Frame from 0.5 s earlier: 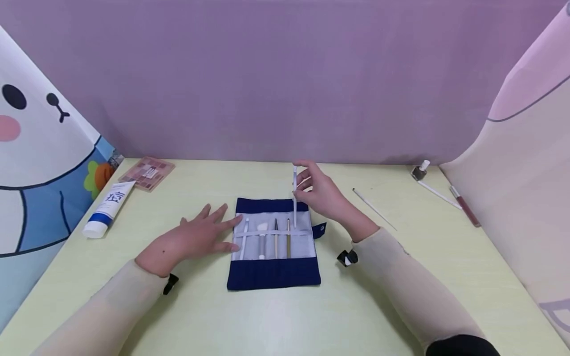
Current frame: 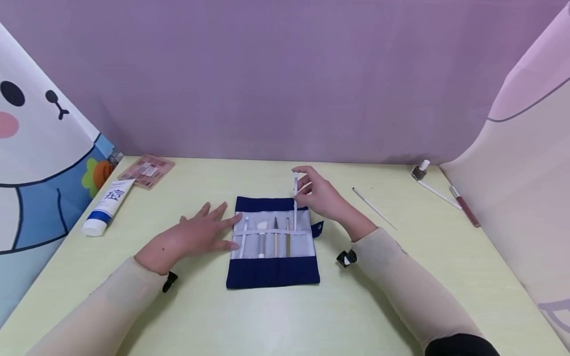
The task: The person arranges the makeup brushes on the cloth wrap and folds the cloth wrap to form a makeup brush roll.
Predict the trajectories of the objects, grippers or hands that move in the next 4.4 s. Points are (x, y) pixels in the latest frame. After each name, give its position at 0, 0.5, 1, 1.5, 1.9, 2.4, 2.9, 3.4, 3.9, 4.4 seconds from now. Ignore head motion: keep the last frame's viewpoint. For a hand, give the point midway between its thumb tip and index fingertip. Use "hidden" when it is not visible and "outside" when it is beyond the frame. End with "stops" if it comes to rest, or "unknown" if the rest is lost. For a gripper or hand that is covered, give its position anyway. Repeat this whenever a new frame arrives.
pale lavender makeup brush: (296, 202) (294, 215) (295, 226) (295, 235) (295, 241) stops
right hand: (292, 184) (288, 196) (290, 207) (290, 217) (289, 220) (294, 211) (320, 191) (349, 184) (361, 195) (362, 197)

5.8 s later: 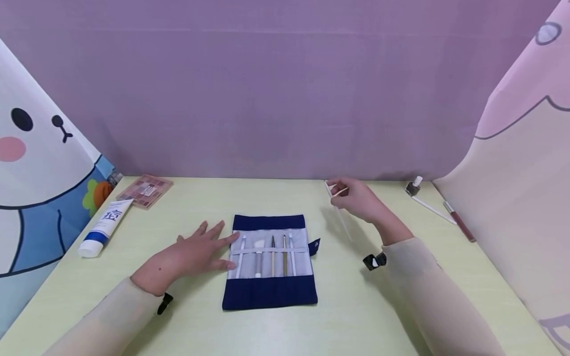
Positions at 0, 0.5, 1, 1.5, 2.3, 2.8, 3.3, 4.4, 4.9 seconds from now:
thin white makeup brush: (338, 211) (316, 199) (300, 215) (301, 226) (301, 243) (301, 251) stops
right hand: (329, 192) (314, 182) (299, 198) (297, 203) (295, 218) (295, 233) (296, 239) (302, 224) (303, 224)

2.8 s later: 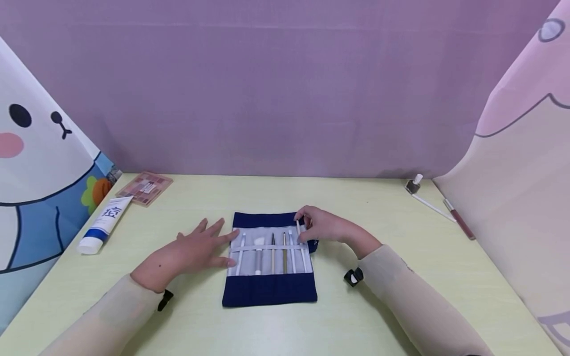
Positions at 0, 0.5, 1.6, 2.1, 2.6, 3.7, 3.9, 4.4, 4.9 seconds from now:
navy cloth brush wrap: (270, 258) (270, 258) (270, 258) (269, 259) (270, 259) (274, 237) (273, 235) stops
right hand: (295, 231) (296, 237) (302, 222) (302, 222) (303, 215) (266, 262) (263, 270) (266, 272) (285, 264)

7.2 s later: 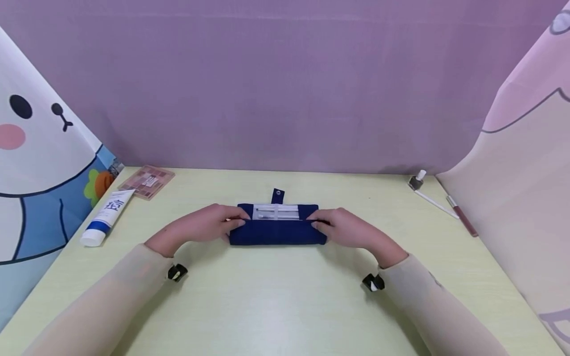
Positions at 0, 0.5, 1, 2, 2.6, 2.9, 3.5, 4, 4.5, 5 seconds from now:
left hand: (244, 224) (247, 223) (247, 220) (255, 240) (254, 240) (253, 240) (250, 244) (247, 234) (248, 226) (250, 224)
right hand: (308, 225) (307, 225) (307, 227) (306, 224) (299, 240) (302, 240) (304, 244) (304, 234) (303, 228) (300, 225)

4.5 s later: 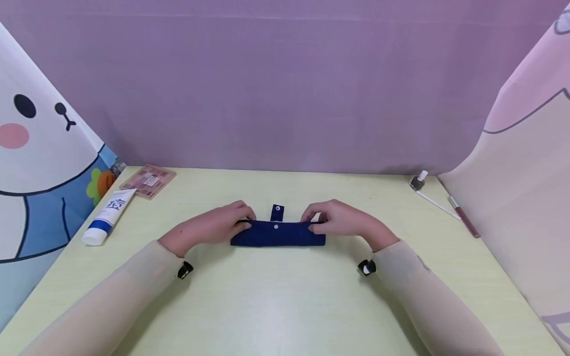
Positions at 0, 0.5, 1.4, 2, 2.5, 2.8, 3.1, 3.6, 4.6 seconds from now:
left hand: (249, 226) (251, 223) (261, 230) (264, 220) (267, 221) (267, 224) (267, 226) (268, 231) unknown
right hand: (304, 228) (301, 225) (289, 217) (286, 216) (287, 221) (288, 224) (287, 225) (282, 233) unknown

